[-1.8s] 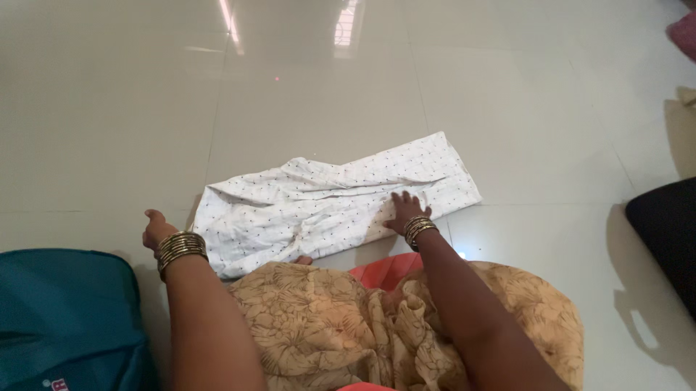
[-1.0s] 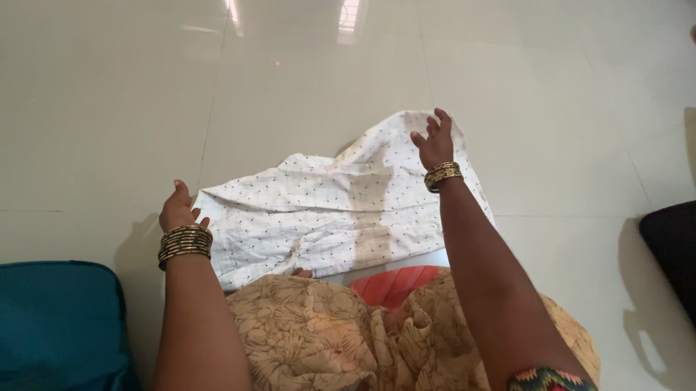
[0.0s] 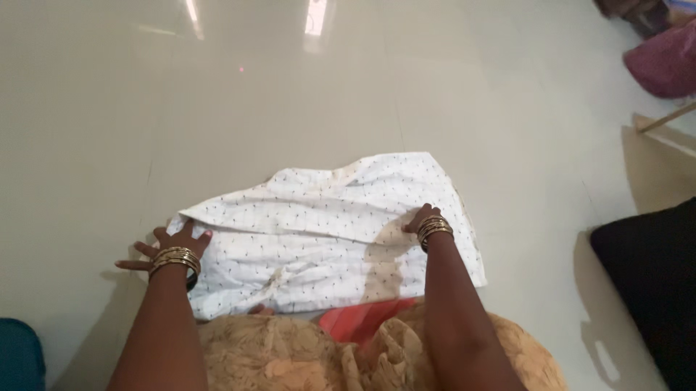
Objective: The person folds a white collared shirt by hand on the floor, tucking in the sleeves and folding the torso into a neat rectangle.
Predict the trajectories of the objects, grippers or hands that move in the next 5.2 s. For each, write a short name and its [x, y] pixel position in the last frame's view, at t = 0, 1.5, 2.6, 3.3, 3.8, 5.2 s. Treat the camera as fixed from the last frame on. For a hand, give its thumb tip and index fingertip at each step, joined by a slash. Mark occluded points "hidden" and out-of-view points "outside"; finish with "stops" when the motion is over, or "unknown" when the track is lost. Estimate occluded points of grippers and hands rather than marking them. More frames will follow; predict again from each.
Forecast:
white patterned collared shirt: [326, 237] [323, 222] [313, 214] [314, 197] [324, 213] [319, 192]
left hand: [212, 230]/[190, 218] [200, 217]/[171, 201] [184, 212]/[193, 205] [281, 243]/[265, 218] [268, 287]/[277, 280] [259, 245]/[249, 237]
right hand: [403, 227]/[426, 206] [438, 203]/[455, 202] [392, 192]/[408, 174] [431, 226]/[426, 216] [446, 241]/[449, 229] [418, 266]/[416, 226]

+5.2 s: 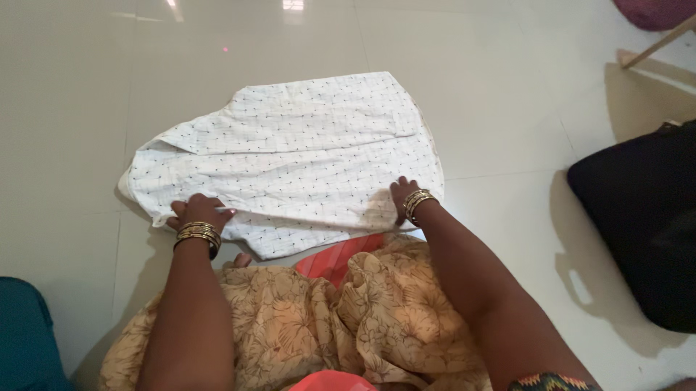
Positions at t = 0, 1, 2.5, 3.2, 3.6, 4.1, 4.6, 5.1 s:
white patterned collared shirt: [291, 163] [285, 167] [304, 172] [294, 173] [284, 174] [277, 157] [281, 158] [286, 159]
left hand: [235, 219]/[225, 213] [219, 221]/[209, 217] [231, 226]/[193, 179] [232, 229]/[190, 178] [229, 231]/[189, 182] [221, 212]/[202, 188] [250, 220]/[233, 199] [224, 217]/[211, 210]
right hand: [397, 231]/[393, 192] [400, 198]/[396, 187] [352, 196]/[357, 165] [336, 177]/[343, 153] [402, 204]/[403, 163] [420, 183]/[421, 160] [422, 173]/[426, 166] [418, 165]/[429, 155]

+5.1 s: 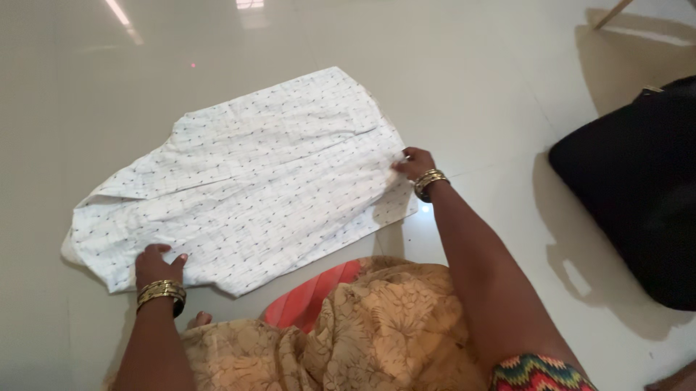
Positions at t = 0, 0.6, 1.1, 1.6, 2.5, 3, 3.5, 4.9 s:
white patterned collared shirt: [245, 185] [248, 179] [242, 183] [248, 180] [251, 191] [242, 199] [240, 199] [255, 215]
left hand: [185, 258]/[170, 252] [179, 245]/[166, 249] [235, 264]/[218, 256] [230, 286]/[228, 267] [222, 280]/[222, 270] [211, 249]/[204, 248] [215, 269]/[204, 266] [250, 287]/[246, 256]
right hand: [391, 168]/[402, 155] [406, 147]/[408, 142] [388, 186]/[382, 172] [428, 216]/[421, 203] [429, 210]/[427, 207] [385, 148]/[391, 142] [389, 172]/[397, 156] [290, 277]/[264, 255]

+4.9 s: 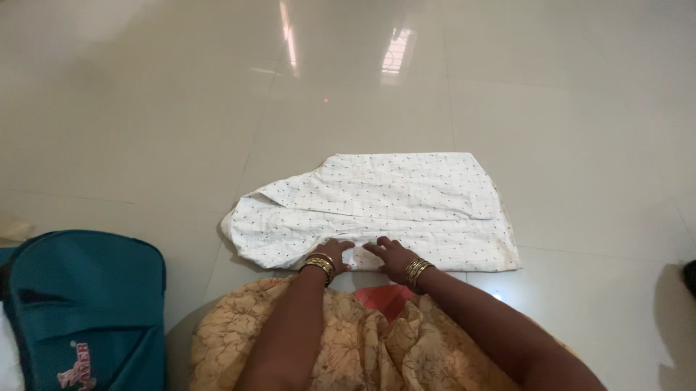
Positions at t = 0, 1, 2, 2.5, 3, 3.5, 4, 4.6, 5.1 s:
white patterned collared shirt: [370, 214] [363, 218] [360, 227] [348, 222] [352, 222] [366, 227] stops
left hand: [349, 269]/[352, 244] [305, 186]/[306, 183] [320, 192]/[324, 194] [353, 232]/[343, 201] [358, 225]/[347, 192] [361, 227]/[351, 197] [253, 217]/[221, 210] [253, 206]/[228, 207] [244, 209]/[228, 208]
right hand: [383, 270]/[368, 247] [465, 208]/[464, 197] [490, 202]/[486, 203] [389, 209]/[388, 194] [429, 204]/[444, 183] [387, 221]/[402, 195] [377, 236]/[387, 208] stops

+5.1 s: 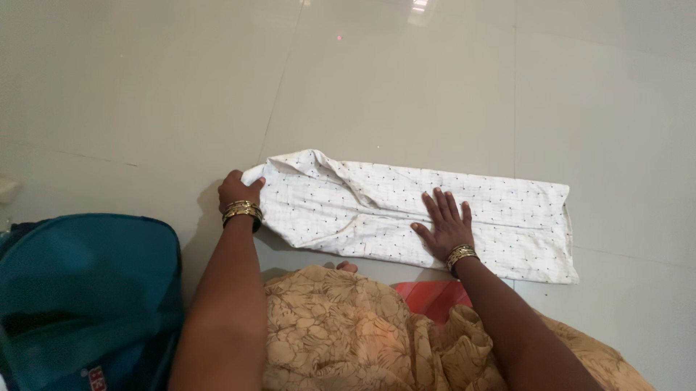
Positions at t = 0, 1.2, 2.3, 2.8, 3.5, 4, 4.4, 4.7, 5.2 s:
white patterned collared shirt: [408, 217] [414, 218] [415, 217] [411, 216] [405, 213] [399, 210] [391, 209] [382, 208] [383, 204]
left hand: [265, 182]/[246, 180] [296, 166]/[291, 143] [322, 175]/[324, 156] [317, 179]/[318, 180] [355, 195]/[360, 191] [372, 208]/[362, 204] [402, 226]/[395, 191] stops
right hand: [414, 225]/[425, 194] [413, 226]/[424, 195] [413, 226]/[424, 196] [413, 225]/[424, 194] [412, 222]/[423, 193] [410, 221]/[421, 191] [408, 218]/[419, 188] [402, 216]/[415, 185] [450, 194]/[467, 168]

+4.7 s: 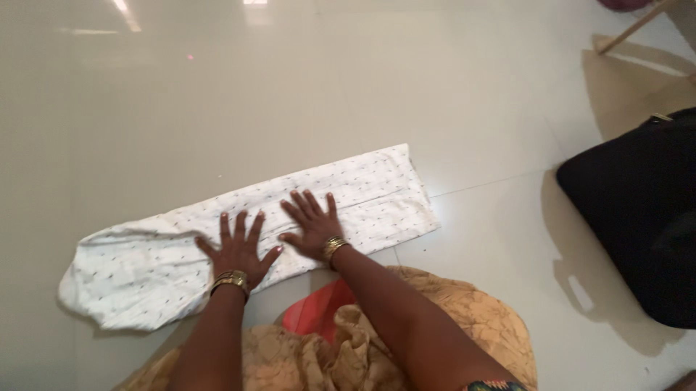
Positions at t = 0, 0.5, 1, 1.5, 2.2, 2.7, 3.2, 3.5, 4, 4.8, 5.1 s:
white patterned collared shirt: [256, 236] [257, 230] [275, 229] [285, 232] [274, 233] [278, 230] [283, 229] stops
left hand: [281, 249]/[260, 214] [281, 247]/[259, 212] [282, 248]/[262, 211] [118, 287]/[113, 287] [134, 299]/[109, 298] [170, 296]/[154, 288] [167, 291]/[151, 289] [176, 296]/[143, 259] [180, 285]/[131, 246] [145, 272]/[127, 264] [145, 289]/[122, 277]
right hand: [278, 237]/[283, 200] [322, 195]/[330, 164] [350, 186]/[362, 161] [293, 275]/[284, 235] [288, 271]/[293, 223] stops

